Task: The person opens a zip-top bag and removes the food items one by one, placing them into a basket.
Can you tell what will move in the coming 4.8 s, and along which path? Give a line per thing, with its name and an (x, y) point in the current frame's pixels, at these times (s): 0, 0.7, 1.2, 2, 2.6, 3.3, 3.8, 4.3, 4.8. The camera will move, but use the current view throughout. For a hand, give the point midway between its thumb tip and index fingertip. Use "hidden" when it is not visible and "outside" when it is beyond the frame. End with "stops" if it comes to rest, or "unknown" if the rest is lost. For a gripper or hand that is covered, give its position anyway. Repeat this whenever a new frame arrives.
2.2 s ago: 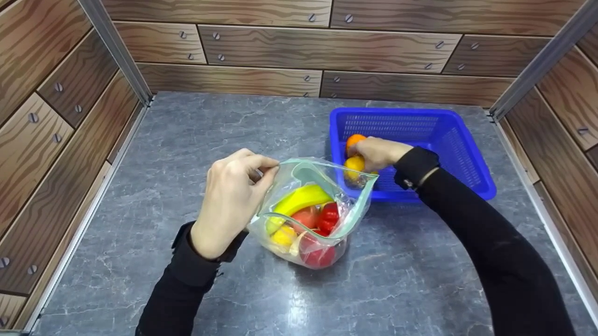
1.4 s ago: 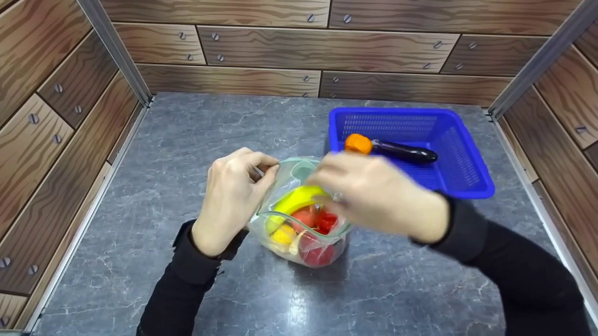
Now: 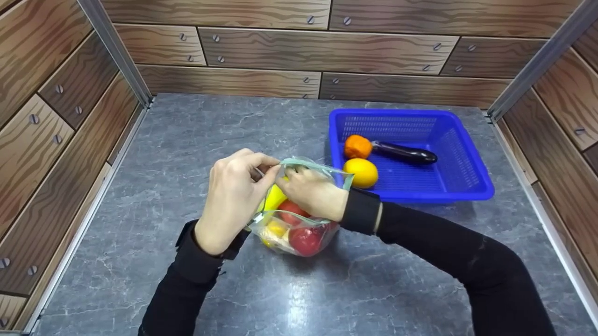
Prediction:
yellow banana: (276, 196) (291, 192) (378, 161) (411, 144) (408, 155) (405, 154) (418, 161) stops
right hand: (295, 188) (316, 185) (392, 164) (423, 148) (419, 161) (419, 165) (402, 142) (357, 168) (317, 208)

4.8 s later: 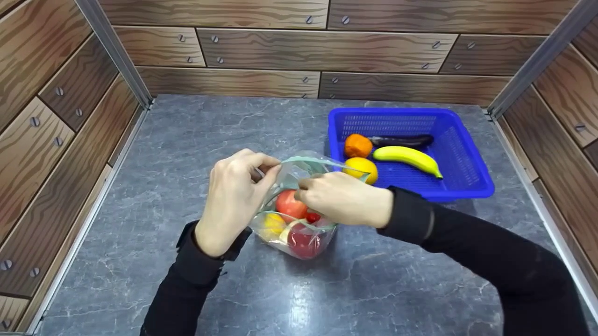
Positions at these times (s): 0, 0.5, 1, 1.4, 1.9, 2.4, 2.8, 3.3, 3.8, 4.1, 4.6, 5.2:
clear zip-top bag: (298, 208) (303, 216) (304, 222) (304, 216) (302, 217) (310, 213) stops
red bell pepper: (312, 216) hidden hidden hidden (315, 208) (383, 173) (404, 148) (396, 160) (392, 164) (391, 166) (398, 172) (409, 173)
right hand: (317, 207) (319, 224) (325, 232) (314, 216) (318, 216) (376, 186) (398, 158) (393, 166) (392, 168) (390, 169) (393, 167) (385, 150)

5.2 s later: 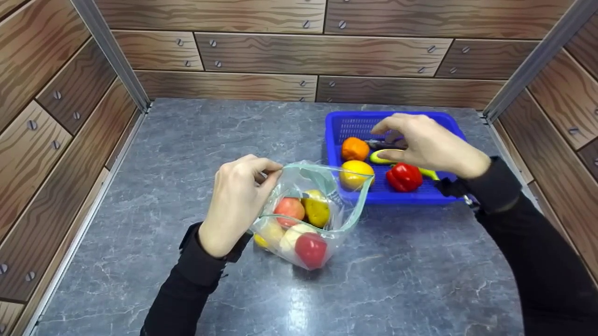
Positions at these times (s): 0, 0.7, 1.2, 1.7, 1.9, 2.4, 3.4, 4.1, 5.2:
clear zip-top bag: (307, 215) (299, 218) (302, 228) (301, 230) (301, 230) (302, 229) (306, 218) stops
dark red tomato: (310, 249) (310, 249) (310, 249) (298, 268) (299, 268) (301, 265) (373, 175) (380, 156) (379, 166)
right hand: (381, 153) (314, 227) (312, 270) (307, 273) (311, 273) (309, 270) (379, 180) (382, 161) (380, 157)

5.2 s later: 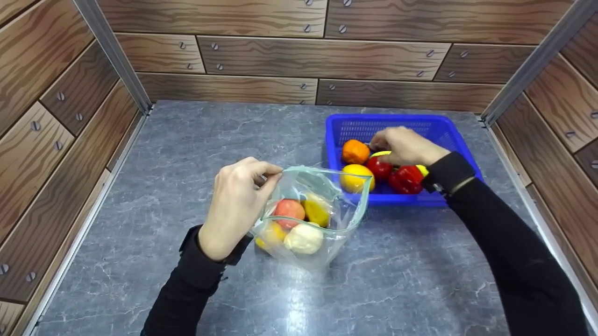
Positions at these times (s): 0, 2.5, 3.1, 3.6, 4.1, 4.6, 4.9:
white cauliflower: (303, 239) hidden (327, 216) (392, 176) (417, 146) (423, 142) (425, 143)

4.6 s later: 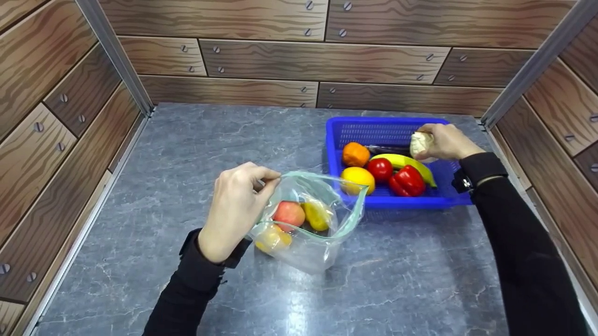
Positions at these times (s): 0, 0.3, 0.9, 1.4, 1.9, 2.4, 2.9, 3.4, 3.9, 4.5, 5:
clear zip-top bag: (306, 221) (305, 220) (306, 220) (307, 220) (306, 222) (302, 228) (297, 225) (292, 221) (297, 222) (295, 216) (299, 215)
pinkish red apple: (289, 216) (289, 216) (289, 216) (289, 216) (289, 216) (289, 216) (283, 214) (280, 212) (286, 208) (340, 197) (390, 166)
right hand: (420, 152) (425, 152) (427, 157) (406, 141) (336, 195) (297, 226) (288, 215) (283, 214) (286, 215) (340, 207) (387, 174)

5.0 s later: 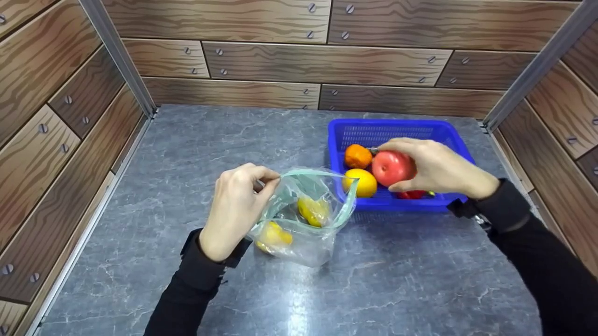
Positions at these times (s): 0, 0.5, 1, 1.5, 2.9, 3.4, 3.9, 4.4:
clear zip-top bag: (302, 217) (303, 217) (303, 216) (303, 216) (296, 226) (291, 227) (291, 220) (289, 219)
pinkish red apple: (392, 168) (388, 179) (388, 184) (384, 189) stops
oblong yellow gourd: (274, 237) (274, 237) (274, 237) (274, 237) (274, 237) (271, 225) (269, 214) (293, 203)
right hand: (389, 176) (388, 186) (389, 190) (381, 176) (277, 237) (270, 233) (270, 210) (296, 214)

